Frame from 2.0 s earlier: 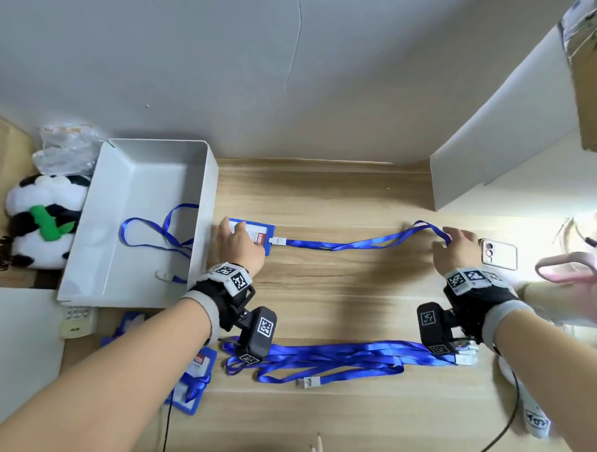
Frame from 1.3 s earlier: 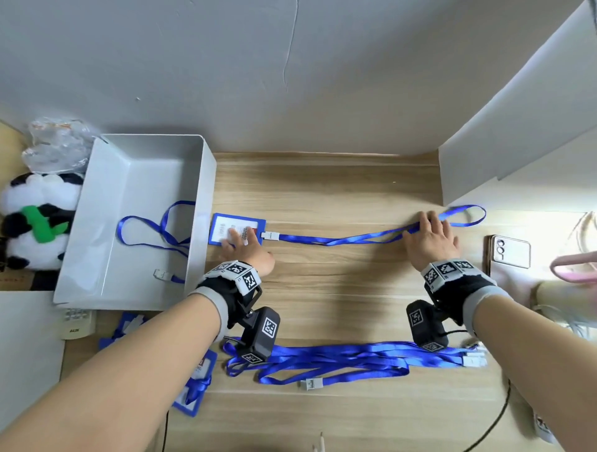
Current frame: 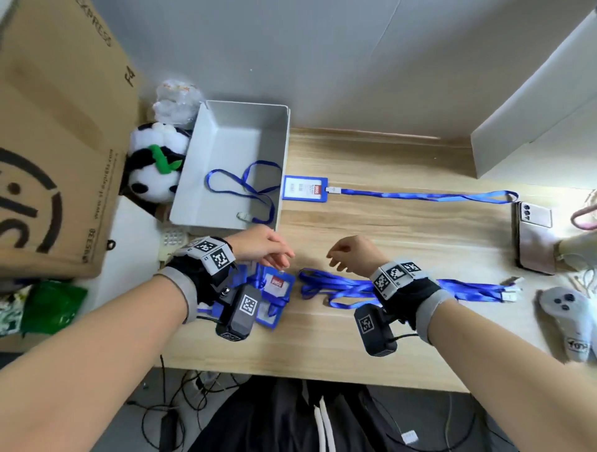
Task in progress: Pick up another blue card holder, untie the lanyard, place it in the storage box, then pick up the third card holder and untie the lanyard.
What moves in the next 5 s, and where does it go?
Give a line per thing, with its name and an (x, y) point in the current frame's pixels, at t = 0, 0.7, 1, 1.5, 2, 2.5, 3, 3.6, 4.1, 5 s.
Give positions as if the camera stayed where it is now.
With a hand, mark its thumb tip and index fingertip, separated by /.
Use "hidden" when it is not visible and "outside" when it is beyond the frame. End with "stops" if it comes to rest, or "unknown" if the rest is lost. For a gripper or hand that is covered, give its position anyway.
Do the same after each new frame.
blue card holder: (272, 296) (272, 300) (296, 285) (331, 243) (353, 231) (356, 249) (353, 234) (337, 207) (340, 217) (347, 266)
blue lanyard: (273, 301) (272, 306) (297, 289) (334, 246) (362, 229) (386, 221) (371, 207) (391, 253) (390, 261) (395, 264)
left hand: (288, 248)/(295, 258) (239, 280)/(231, 255) (249, 260)/(246, 259) (329, 236)/(328, 230) (347, 224)/(341, 217) (353, 243)/(348, 219) (348, 210)/(363, 207) (316, 186)/(326, 183) (323, 198)/(336, 192) (379, 236)/(370, 243)
right hand: (334, 255)/(328, 261) (284, 282)/(289, 284) (316, 264)/(316, 266) (348, 246)/(352, 240) (387, 211)/(389, 220) (430, 188)/(426, 190) (406, 193)/(394, 188) (394, 232)/(397, 236) (391, 196)/(388, 219) (377, 208)/(387, 235)

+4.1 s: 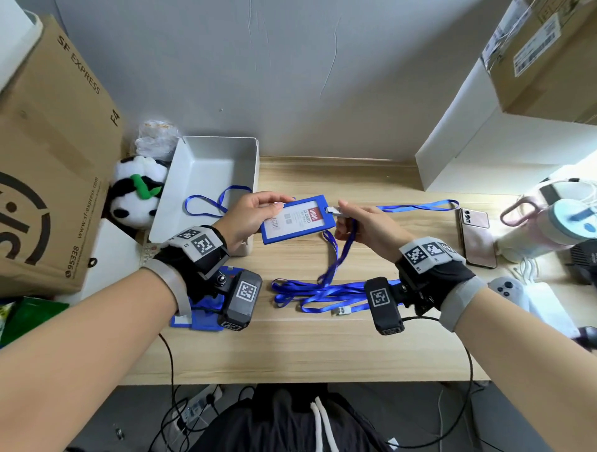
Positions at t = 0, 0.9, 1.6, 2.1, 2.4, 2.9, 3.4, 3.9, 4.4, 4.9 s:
blue card holder: (297, 219) (302, 256) (304, 252) (300, 255) (305, 253) (305, 238) (306, 240) (309, 245) (293, 244) (297, 245)
blue lanyard: (340, 252) (341, 251) (338, 258) (350, 259) (343, 261) (358, 260) (358, 260) (363, 263) (356, 262) (347, 259)
left hand: (282, 204)/(293, 200) (328, 231)/(320, 236) (337, 229)/(327, 235) (328, 226)/(325, 234) (329, 229)/(329, 235) (317, 227)/(323, 219) (319, 231)/(328, 217) (322, 237)/(332, 229) (302, 226)/(315, 222) (316, 218)/(318, 221)
right hand: (337, 200)/(336, 218) (325, 209)/(334, 229) (325, 206)/(325, 228) (323, 207)/(332, 231) (322, 209)/(346, 228) (333, 206)/(337, 217) (333, 219)/(328, 218) (332, 228)/(332, 231) (334, 210)/(327, 219) (324, 211)/(318, 223)

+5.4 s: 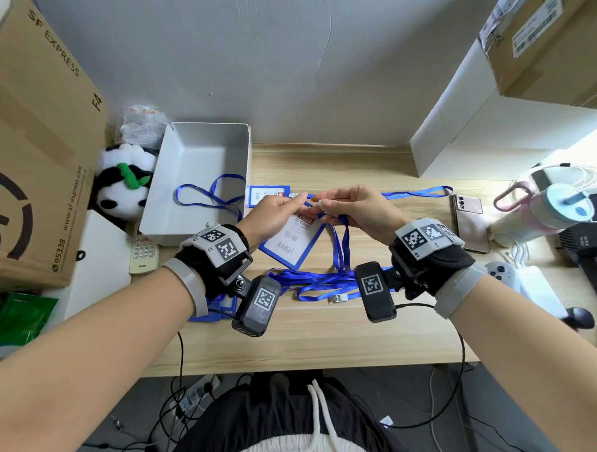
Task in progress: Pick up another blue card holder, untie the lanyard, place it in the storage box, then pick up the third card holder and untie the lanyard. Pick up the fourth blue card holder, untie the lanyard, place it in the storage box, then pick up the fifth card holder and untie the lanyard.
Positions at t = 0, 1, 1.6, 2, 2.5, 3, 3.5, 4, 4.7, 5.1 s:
blue card holder: (294, 237) (300, 260) (276, 226) (234, 215) (209, 246) (211, 260) (284, 271) (310, 287) (304, 264) (309, 234)
blue lanyard: (343, 247) (331, 199) (309, 207) (271, 184) (208, 165) (228, 195) stops
blue lanyard: (321, 297) (321, 297) (321, 297) (321, 297) (321, 297) (321, 297) (321, 297) (371, 290) (365, 284) (367, 255)
left hand: (306, 192)/(315, 211) (309, 245)/(319, 246) (291, 208)/(294, 207) (242, 203)/(243, 184) (215, 230)/(217, 230) (216, 246)/(224, 244) (286, 260)/(291, 259) (313, 275)/(314, 275) (304, 250)/(322, 246) (333, 199)/(327, 216)
right hand: (321, 203)/(313, 201) (356, 130)/(349, 112) (304, 244)/(290, 206) (282, 185)/(280, 192) (215, 176)/(212, 176) (245, 183)/(239, 191) (353, 270)/(351, 272) (364, 303)/(354, 297) (353, 252)/(354, 251) (345, 219)/(344, 221)

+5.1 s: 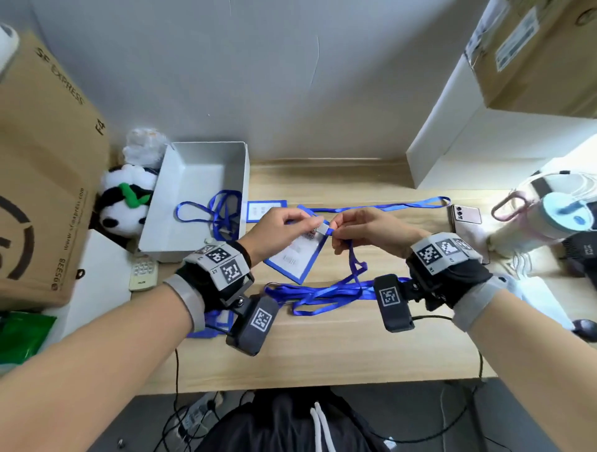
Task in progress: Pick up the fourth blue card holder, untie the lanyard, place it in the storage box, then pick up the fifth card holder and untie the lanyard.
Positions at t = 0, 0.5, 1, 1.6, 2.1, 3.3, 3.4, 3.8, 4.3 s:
blue card holder: (298, 250) (311, 254) (317, 245) (293, 231) (294, 233) (292, 232) (294, 230) (296, 216) (268, 186)
blue lanyard: (354, 270) (356, 271) (353, 272) (346, 270) (347, 269) (339, 267) (338, 267) (344, 268) (348, 264)
left hand: (321, 215)/(316, 232) (308, 213)/(309, 234) (310, 214)/(321, 219) (299, 209)/(311, 206) (305, 212)/(318, 206) (302, 210)/(312, 210) (301, 211)/(308, 211) (287, 213)/(285, 207) (246, 176)/(255, 179)
right hand: (334, 234)/(332, 236) (316, 223)/(328, 236) (321, 213)/(322, 221) (322, 207)/(321, 216) (324, 218)/(323, 225) (323, 213)/(323, 219) (326, 210)/(325, 217) (335, 203)/(331, 213) (337, 218)/(341, 221)

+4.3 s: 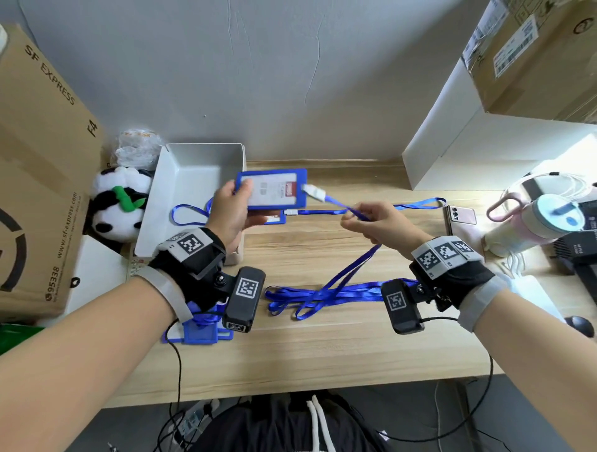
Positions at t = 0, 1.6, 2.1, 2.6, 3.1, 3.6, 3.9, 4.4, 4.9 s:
blue card holder: (271, 189) (275, 207) (264, 215) (262, 209) stops
blue lanyard: (353, 267) (378, 200) (369, 207) (374, 208) stops
blue card holder: (201, 326) (201, 326) (201, 326) (201, 326) (201, 326) (201, 326) (205, 314) (265, 253) (309, 218)
blue lanyard: hidden hidden hidden hidden hidden (200, 318) (203, 315) (266, 257) (313, 217)
left hand: (249, 180)/(258, 183) (265, 213)/(272, 219) (263, 223)/(261, 227) (283, 219)/(286, 217) (253, 238)/(260, 246) (187, 288)/(192, 279) (200, 300)/(194, 292) (263, 243)/(268, 245) (304, 206)/(309, 206)
right hand: (341, 222)/(345, 224) (430, 200)/(436, 198) (409, 208)/(418, 214) (408, 219)/(414, 211) (307, 254)/(303, 256) (239, 287)/(242, 284) (217, 300)/(223, 292) (277, 243)/(286, 252) (329, 219)/(328, 219)

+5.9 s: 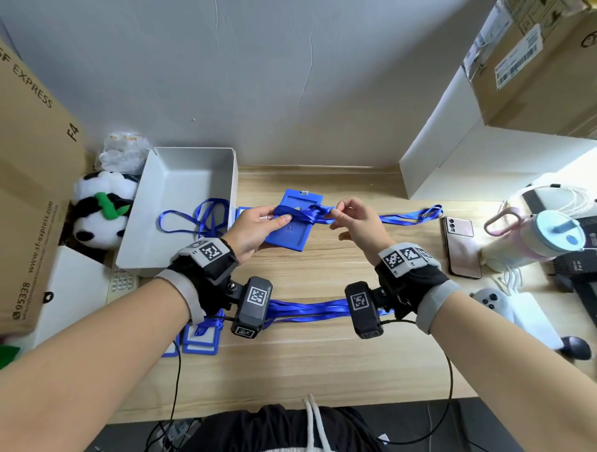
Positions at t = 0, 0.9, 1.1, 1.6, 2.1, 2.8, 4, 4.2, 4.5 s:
blue card holder: (294, 220) (273, 206) (290, 224) (269, 226) (269, 229) (277, 272) (273, 255) (273, 259) (268, 255)
blue lanyard: (310, 214) (323, 225) (293, 234) (330, 236) (323, 262) (330, 273) (330, 270) (327, 274) (322, 268)
left hand: (289, 216)/(292, 210) (259, 199)/(263, 193) (281, 209)/(289, 202) (264, 210)/(264, 209) (261, 214)/(263, 211) (304, 242)/(297, 246) (290, 242)/(295, 232) (291, 243)/(294, 238) (283, 238)/(289, 221)
right hand: (332, 208)/(340, 212) (375, 212)/(376, 217) (342, 199)/(329, 207) (318, 209)/(332, 226) (312, 208)/(314, 234) (304, 223)/(303, 235) (305, 218)/(314, 222) (300, 226)/(308, 226) (303, 219)/(299, 223)

